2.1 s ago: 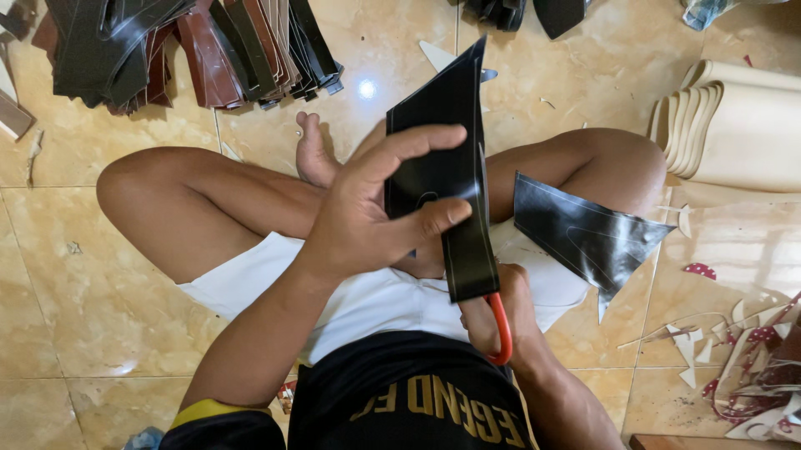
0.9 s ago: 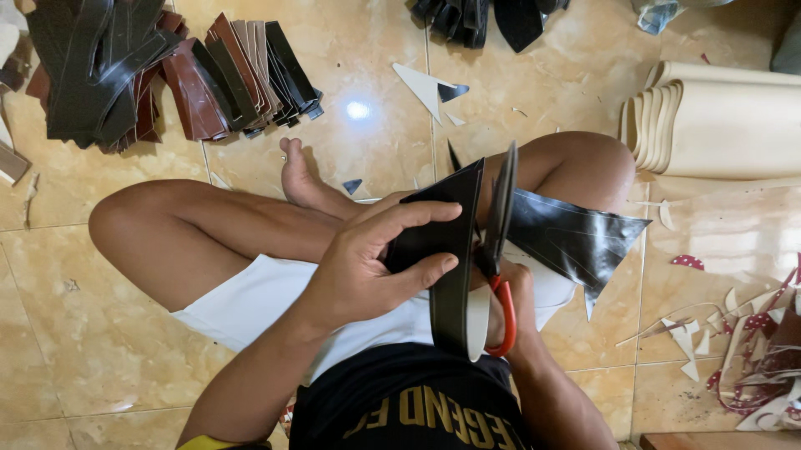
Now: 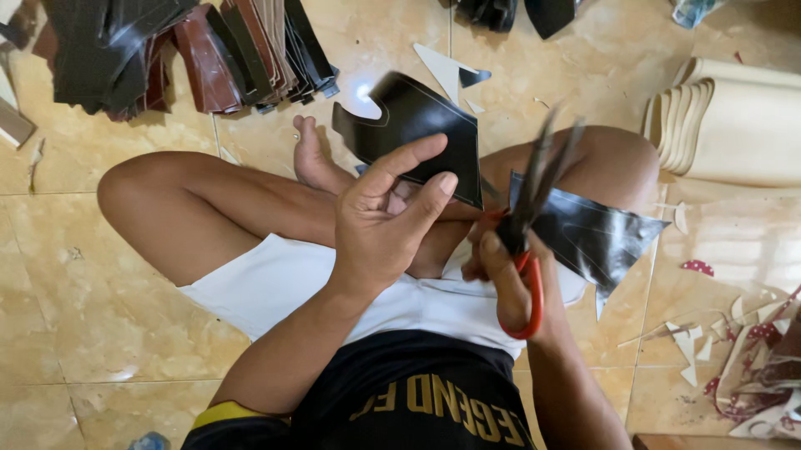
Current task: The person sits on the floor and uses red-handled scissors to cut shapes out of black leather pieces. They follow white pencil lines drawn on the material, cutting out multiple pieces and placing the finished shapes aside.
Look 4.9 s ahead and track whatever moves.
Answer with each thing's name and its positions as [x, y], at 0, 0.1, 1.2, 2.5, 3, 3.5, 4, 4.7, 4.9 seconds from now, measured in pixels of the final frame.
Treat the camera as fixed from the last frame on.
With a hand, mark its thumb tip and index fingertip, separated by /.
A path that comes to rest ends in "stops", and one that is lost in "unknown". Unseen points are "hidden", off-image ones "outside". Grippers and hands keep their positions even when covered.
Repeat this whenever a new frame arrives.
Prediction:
red-handled scissors: [517, 238] [487, 259] [568, 215] [618, 193] [451, 200] [415, 247] [479, 282] [488, 295] [490, 296]
black leather piece: [419, 131] [385, 108] [429, 140] [485, 158] [467, 148] [448, 138] [428, 127] [434, 150] [431, 161]
left hand: [450, 190]/[443, 144] [444, 183]/[428, 131] [459, 210]/[455, 167] [347, 189]/[405, 138] unknown
right hand: [483, 239]/[473, 238] [459, 272]/[466, 261] [493, 234]/[502, 204] [551, 179]/[542, 181] [443, 240]/[455, 222] [429, 275]/[435, 264] [452, 290]/[457, 296] [451, 292]/[452, 303] [455, 289]/[468, 312]

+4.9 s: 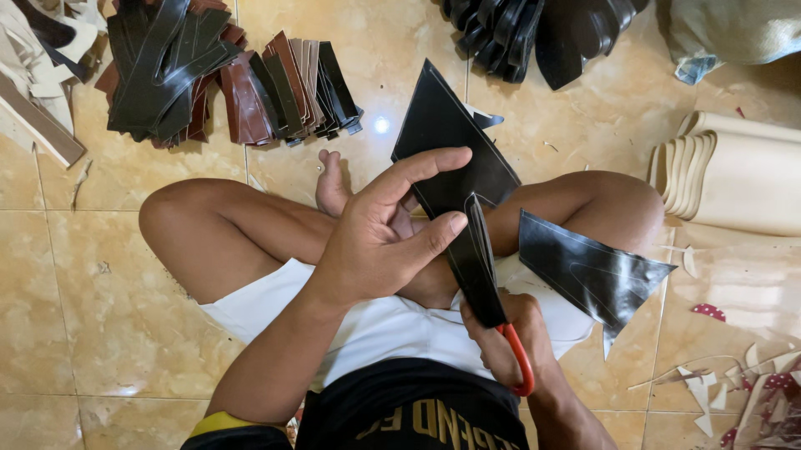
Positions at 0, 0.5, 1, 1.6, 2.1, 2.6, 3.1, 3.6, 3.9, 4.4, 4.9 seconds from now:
red-handled scissors: [498, 315] [502, 302] [497, 305] [489, 292] [680, 326] [753, 352] [521, 321] [513, 316] [512, 315] [524, 309] [521, 304]
black leather piece: [453, 175] [467, 180] [451, 185] [107, 73] [134, 76] [159, 78] [182, 80] stops
black leather piece: [591, 271] [591, 271] [591, 271] [591, 271] [591, 271] [628, 307] [466, 164] [450, 163] [454, 162] [472, 173] [477, 180]
left hand: [460, 223]/[463, 155] [454, 226]/[467, 155] [436, 238]/[461, 173] [108, 74]/[76, 65] [523, 311]/[517, 283] [552, 309]/[581, 249] [491, 225]/[492, 178] [494, 210]/[490, 163] [499, 210]/[496, 168] [513, 224]/[516, 195] [511, 217]/[513, 179]
right hand: [464, 306]/[476, 330] [479, 320]/[489, 323] [483, 319]/[502, 334] [470, 309]/[475, 308] [644, 319]/[668, 314] [700, 350]/[689, 324] [506, 327]/[503, 325] [489, 323]/[494, 314] [490, 323]/[496, 324] [497, 308]/[498, 305] [497, 303]/[500, 325]

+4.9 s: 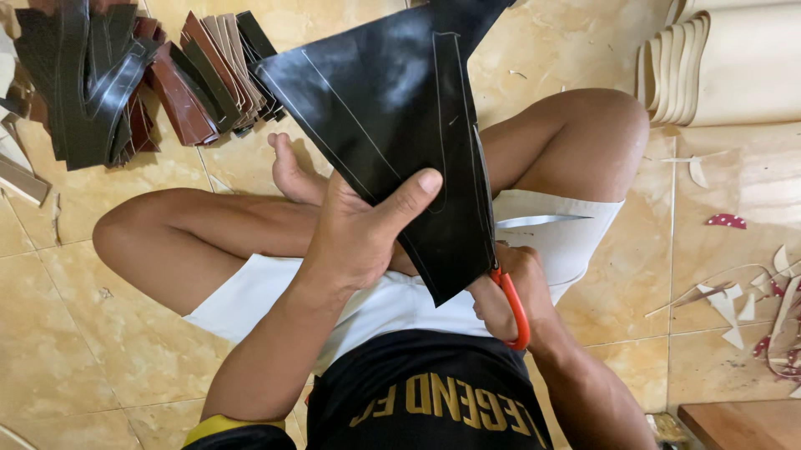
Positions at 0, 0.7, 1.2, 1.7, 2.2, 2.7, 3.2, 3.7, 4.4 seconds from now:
red-handled scissors: [496, 260] [499, 245] [517, 239] [519, 281] [465, 269] [469, 266] [469, 272] [477, 263] [487, 264]
black leather piece: [400, 144] [421, 176] [405, 218] [404, 244] [417, 102] [468, 122] [434, 117] [448, 127] [437, 153]
left hand: [437, 181]/[434, 136] [451, 213]/[456, 171] [424, 255]/[436, 207] [376, 277]/[395, 216] [407, 178]/[299, 119] [426, 215]/[413, 123] [417, 205]/[399, 116] [439, 227]/[429, 128] [418, 206]/[398, 133]
right hand: [469, 264]/[478, 286] [467, 245]/[471, 252] [487, 254]/[486, 266] [503, 300]/[516, 308] [436, 278]/[432, 290] [439, 279]/[453, 267] [449, 281]/[461, 301] [448, 279]/[455, 278] [448, 279]/[455, 274]

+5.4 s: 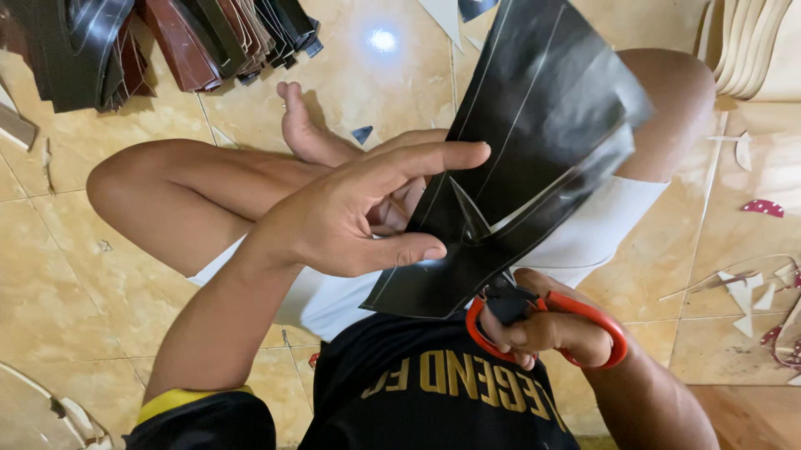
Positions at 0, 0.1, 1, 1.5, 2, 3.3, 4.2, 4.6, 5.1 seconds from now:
red-handled scissors: [507, 297] [516, 299] [515, 211] [485, 219] [503, 237] [468, 237] [493, 254] [504, 241] [498, 261]
black leather piece: [513, 175] [525, 158] [501, 160] [468, 192] [483, 265] [372, 52] [414, 67] [448, 75] [422, 129]
left hand: [439, 256]/[463, 158] [444, 256]/[454, 157] [479, 208]/[453, 112] [456, 178]/[432, 92] [457, 168]/[427, 62] [432, 182]/[408, 110] [446, 171]/[433, 102] [465, 192]/[457, 123] [444, 167]/[422, 84]
right hand: [522, 342]/[522, 347] [519, 343]/[515, 345] [482, 261]/[480, 238] [465, 251]/[464, 238] [470, 251]/[470, 251] [443, 254]/[456, 240] [454, 241]/[468, 250] [468, 245]/[479, 241] [466, 271]/[480, 271]

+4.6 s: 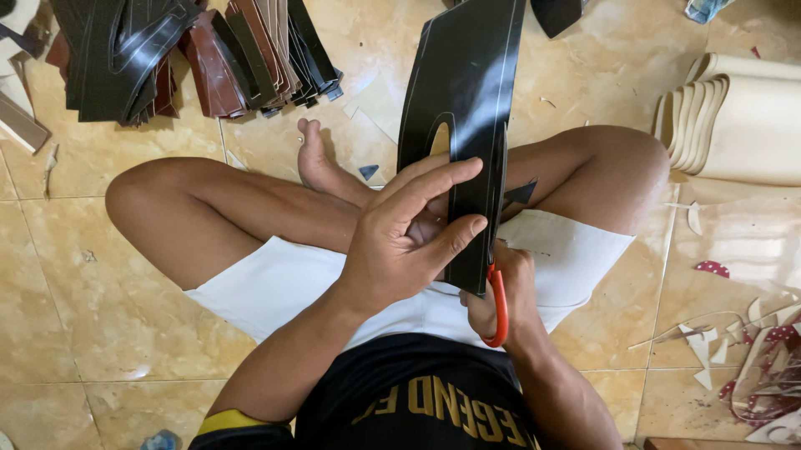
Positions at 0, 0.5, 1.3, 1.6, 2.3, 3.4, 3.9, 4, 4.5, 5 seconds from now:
red-handled scissors: [496, 273] [491, 291] [492, 274] [514, 243] [471, 272] [481, 280] [495, 281] [491, 274] [502, 258] [594, 245]
black leather piece: [466, 125] [443, 164] [454, 196] [475, 214] [427, 136] [444, 148] [442, 163] [408, 136] [110, 64] [93, 47]
left hand: [473, 223]/[471, 165] [460, 200]/[447, 131] [460, 213]/[458, 161] [482, 237]/[485, 187] [428, 190]/[416, 120] [433, 205]/[431, 134] [419, 208]/[424, 144] [379, 179]/[371, 123] [144, 80]/[94, 57] [418, 156]/[433, 140]
right hand: [464, 275]/[473, 272] [462, 299]/[473, 300] [464, 275]/[469, 284] [473, 266]/[486, 242] [457, 292]/[462, 286] [465, 300]/[476, 303] [481, 291]/[499, 304] [480, 288]/[500, 299] [478, 263]/[490, 269] [565, 241]/[561, 268]

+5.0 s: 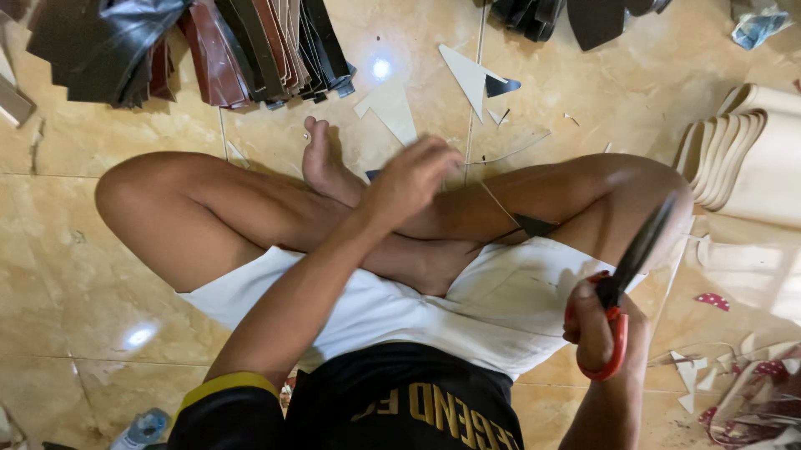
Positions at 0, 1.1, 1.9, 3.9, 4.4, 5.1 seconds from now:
red-handled scissors: [613, 288] [635, 271] [633, 265] hidden [733, 317] [540, 408]
black leather sheet with traced outlines: hidden hidden hidden outside hidden [586, 232]
white and black leather scraps: [474, 79] [488, 101] hidden hidden hidden hidden
left hand: [439, 175]/[455, 160] [501, 155]/[510, 115] outside outside unknown
right hand: [583, 280]/[575, 306] [612, 266]/[597, 293] [608, 262]/[591, 280] [694, 200]/[683, 203] [733, 251]/[708, 247] [532, 427]/[524, 420]

